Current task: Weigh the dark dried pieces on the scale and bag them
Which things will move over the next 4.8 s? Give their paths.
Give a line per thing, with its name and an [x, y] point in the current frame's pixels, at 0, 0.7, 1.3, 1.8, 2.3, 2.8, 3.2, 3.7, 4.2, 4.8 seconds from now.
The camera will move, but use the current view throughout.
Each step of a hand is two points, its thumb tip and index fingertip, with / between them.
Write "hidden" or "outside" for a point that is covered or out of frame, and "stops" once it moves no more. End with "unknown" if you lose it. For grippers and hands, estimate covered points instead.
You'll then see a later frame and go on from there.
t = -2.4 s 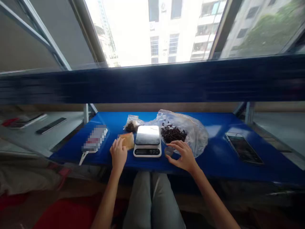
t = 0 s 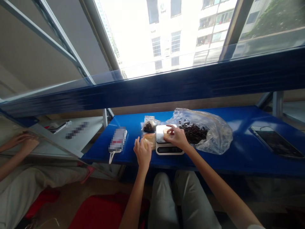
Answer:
left hand: [147, 142]/[144, 137] [147, 142]/[145, 139] [148, 142]/[145, 138] [144, 153]/[146, 150] [140, 135]/[141, 137] [142, 133]/[142, 138] stops
right hand: [163, 136]/[165, 126] [190, 135]/[192, 129] [190, 136]/[193, 130] [190, 136]/[194, 130] [192, 135]/[194, 130] [195, 133]/[197, 129] [194, 136]/[195, 130] [194, 130]/[194, 128] [182, 123]/[182, 121] [170, 129]/[167, 126]

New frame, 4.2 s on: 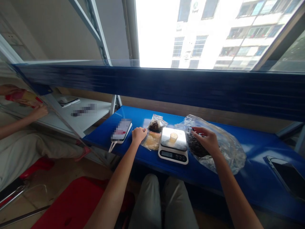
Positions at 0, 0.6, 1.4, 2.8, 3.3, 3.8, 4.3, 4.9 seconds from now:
right hand: [192, 132]/[191, 129] [178, 134]/[176, 131] [190, 139]/[192, 138] [189, 137]/[186, 132] [186, 138]/[185, 135] [186, 138]/[185, 134] [187, 138]/[187, 137] [188, 137]/[186, 135]

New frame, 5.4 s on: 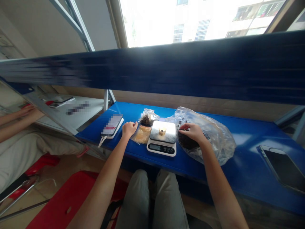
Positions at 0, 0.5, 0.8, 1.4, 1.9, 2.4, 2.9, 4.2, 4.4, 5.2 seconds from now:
pinch of dark dried pieces: hidden hidden hidden [180, 124] [165, 126] [162, 130] hidden hidden hidden hidden
right hand: [180, 130]/[180, 130] [181, 131]/[179, 129] [182, 131]/[179, 129] [180, 123]/[181, 122] [166, 126]/[166, 124] [165, 129]/[161, 125] [173, 125]/[175, 117] [186, 128]/[186, 123] [186, 128]/[184, 124] [182, 127]/[181, 127]

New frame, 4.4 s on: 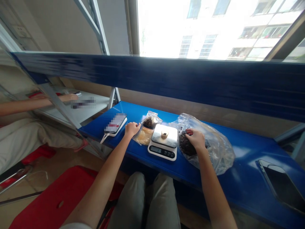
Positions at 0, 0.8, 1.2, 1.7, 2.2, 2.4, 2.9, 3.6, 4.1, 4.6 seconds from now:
right hand: [187, 134]/[185, 131] [183, 133]/[182, 133] [182, 137]/[180, 134] [183, 136]/[180, 134] [181, 137]/[180, 133] [180, 137]/[179, 134] [180, 137]/[179, 134] [180, 139]/[179, 137] [182, 144]/[179, 140] [182, 144]/[178, 141]

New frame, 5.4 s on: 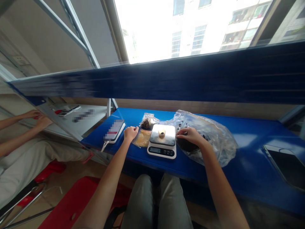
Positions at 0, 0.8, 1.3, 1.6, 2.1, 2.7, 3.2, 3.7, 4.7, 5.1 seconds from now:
pinch of dark dried pieces: hidden [180, 126] [173, 125] [164, 132] [162, 133] hidden hidden hidden hidden hidden
right hand: [177, 136]/[177, 136] [179, 125]/[180, 125] [173, 125]/[170, 124] [166, 131]/[162, 130] [179, 125]/[178, 124] [181, 133]/[181, 132] [181, 137]/[180, 133] [179, 137]/[180, 135] [179, 133]/[177, 130] [178, 136]/[177, 131]

